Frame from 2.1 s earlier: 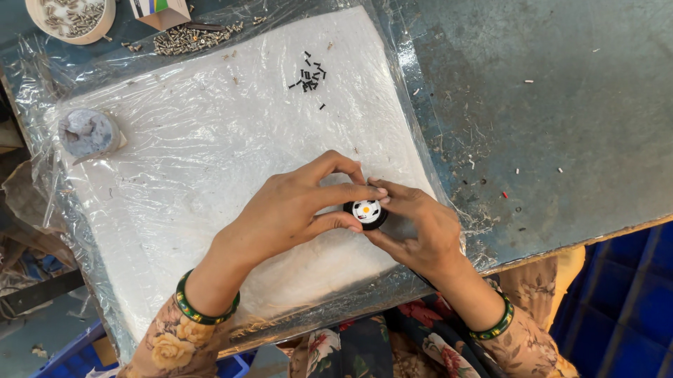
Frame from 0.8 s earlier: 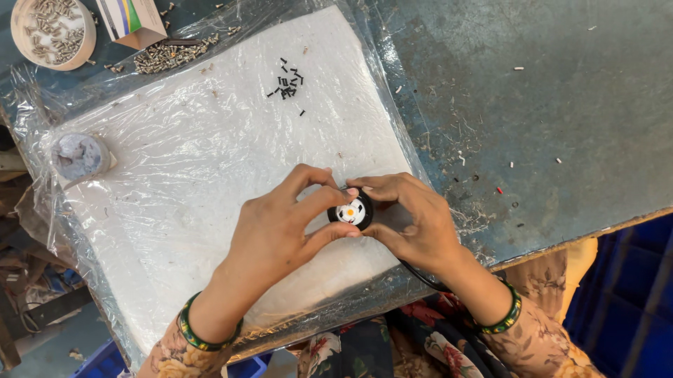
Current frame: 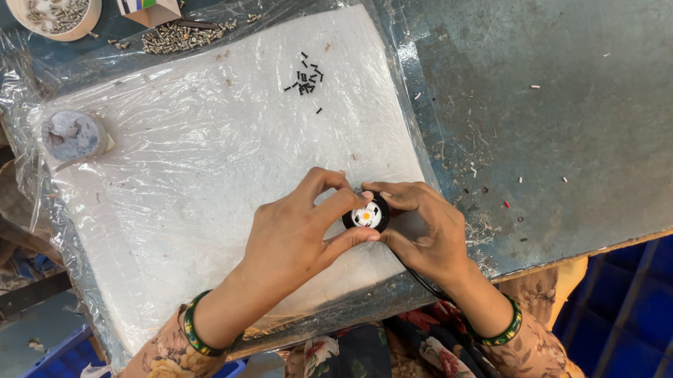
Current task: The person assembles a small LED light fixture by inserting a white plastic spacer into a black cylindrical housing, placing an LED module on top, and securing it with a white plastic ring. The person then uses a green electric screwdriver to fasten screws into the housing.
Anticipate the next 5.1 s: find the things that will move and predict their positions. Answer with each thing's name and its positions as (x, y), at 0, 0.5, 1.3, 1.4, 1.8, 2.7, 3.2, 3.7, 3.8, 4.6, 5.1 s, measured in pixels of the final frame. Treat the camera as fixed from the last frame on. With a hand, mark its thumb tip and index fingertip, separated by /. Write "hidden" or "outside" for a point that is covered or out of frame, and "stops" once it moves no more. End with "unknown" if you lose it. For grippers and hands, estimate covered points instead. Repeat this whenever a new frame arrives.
left hand: (375, 238)/(362, 203) (375, 245)/(366, 205) (372, 249)/(372, 211) (370, 247)/(368, 209) (359, 231)/(363, 188) (368, 238)/(367, 198) (368, 259)/(376, 202) (372, 248)/(374, 213) stops
right hand: (371, 231)/(390, 200) (369, 235)/(389, 203) (372, 234)/(389, 204) (370, 236)/(386, 201) (365, 230)/(384, 186) (370, 234)/(386, 193) (374, 241)/(393, 206) (381, 237)/(390, 205) (381, 235)/(392, 205) (376, 237)/(396, 204) (379, 233)/(381, 218)

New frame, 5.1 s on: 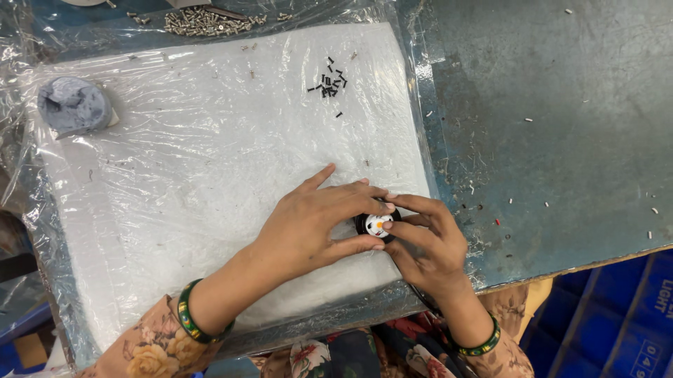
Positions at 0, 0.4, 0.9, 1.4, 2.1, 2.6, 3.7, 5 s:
black cylindrical LED housing with white face and cable: (377, 223) (377, 223) (379, 222) (380, 223) (384, 221) (390, 220) (397, 222) (404, 203)
small black screw: (339, 114) (339, 114) (339, 114) (339, 114) (339, 114) (364, 123) (436, 223) (427, 259)
left hand: (380, 249)/(384, 213) (379, 250)/(384, 212) (382, 246)/(384, 210) (386, 253)/(388, 208) (391, 248)/(394, 205) (396, 247)/(399, 204) (402, 248)/(404, 203) (409, 226)/(412, 187)
right hand: (379, 236)/(388, 219) (380, 235)/(381, 221) (381, 240)/(397, 211) (418, 167)/(413, 163) (363, 134)/(367, 123) (371, 126)/(374, 121) (445, 232)/(443, 224) outside

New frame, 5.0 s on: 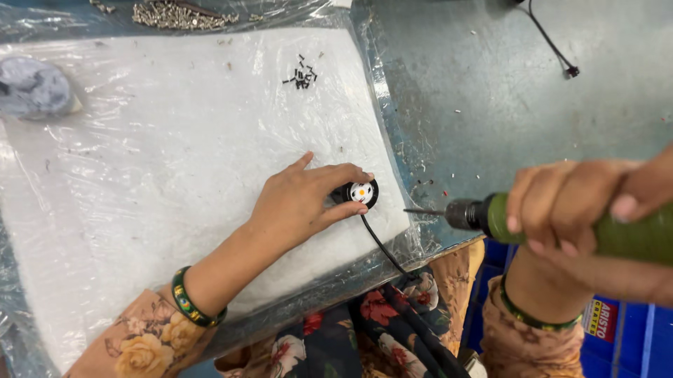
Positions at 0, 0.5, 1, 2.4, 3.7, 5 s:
green electric screwdriver: (563, 220) (535, 203) (529, 203) (519, 190) (511, 179) (544, 171)
small black screw: (406, 210) (383, 191) (378, 191) hidden hidden (389, 184)
right hand: (626, 246)/(616, 209) (603, 224)/(608, 209) (591, 211)/(589, 207) (573, 179)/(529, 209) (575, 171)/(531, 191) outside/(555, 133)

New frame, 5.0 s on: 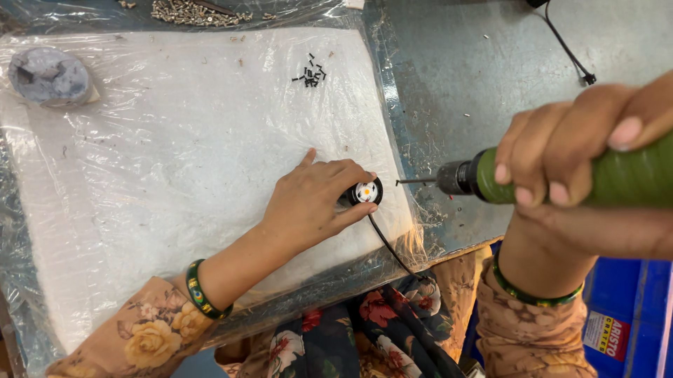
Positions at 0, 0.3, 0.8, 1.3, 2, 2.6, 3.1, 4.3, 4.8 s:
green electric screwdriver: (557, 176) (581, 85) outside stops
small black screw: (397, 183) (425, 159) hidden hidden hidden (333, 71) hidden hidden hidden
left hand: (374, 207)/(367, 182) (374, 209)/(369, 182) (371, 206)/(364, 179) (372, 215)/(374, 184) (371, 216)/(374, 188) (361, 222)/(366, 195) (373, 217)/(371, 191) (381, 216)/(369, 192) (381, 215)/(370, 192)
right hand: outside/(572, 138) outside/(551, 67) (510, 141)/(482, 80) (364, 217)/(383, 170) (366, 218)/(386, 172) (363, 218)/(384, 175) (361, 218)/(384, 177) (358, 219)/(378, 181) (358, 219)/(378, 182)

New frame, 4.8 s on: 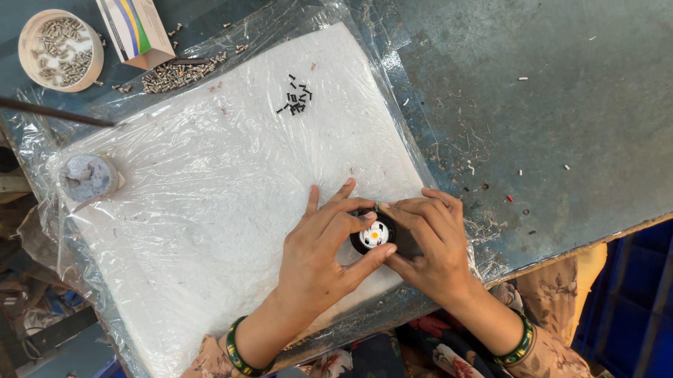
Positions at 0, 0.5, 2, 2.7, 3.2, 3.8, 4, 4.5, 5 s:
left hand: (390, 250)/(369, 227) (388, 253)/(366, 228) (376, 262)/(369, 224) (384, 254)/(370, 221) (387, 257)/(373, 221) (384, 260)/(374, 218) (385, 261)/(372, 223) stops
right hand: (376, 248)/(386, 208) (379, 252)/(391, 213) (372, 257)/(371, 237) (383, 250)/(387, 224) (388, 251)/(385, 232) (385, 249)/(380, 232) (390, 246)/(392, 229) (396, 250)/(424, 215) (395, 257)/(423, 218)

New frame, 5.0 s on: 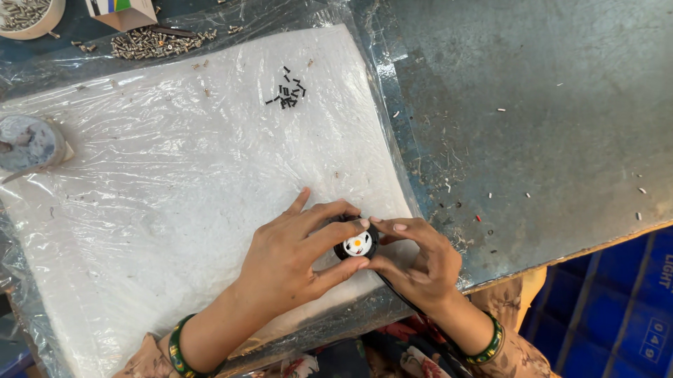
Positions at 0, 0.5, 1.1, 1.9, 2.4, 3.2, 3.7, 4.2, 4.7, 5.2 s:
black cylindrical LED housing with white face and cable: (356, 242) (358, 239) (357, 241) (358, 241) (358, 242) (380, 251) (377, 240) (385, 233) stops
green electric screwdriver: outside outside outside outside outside outside outside (669, 293) (615, 320) (604, 320)
small black screw: hidden hidden hidden hidden hidden hidden hidden (425, 234) (397, 249) (386, 255)
left hand: (364, 264)/(360, 227) (367, 262)/(360, 225) (367, 265)/(357, 230) (364, 267)/(358, 228) (366, 270)/(359, 230) (389, 277)/(385, 233) (387, 267)/(386, 223) (394, 257)/(390, 217) stops
right hand: (364, 261)/(399, 223) (365, 259)/(399, 223) (361, 256)/(379, 207) (361, 250)/(369, 211) (363, 249)/(369, 211) unknown

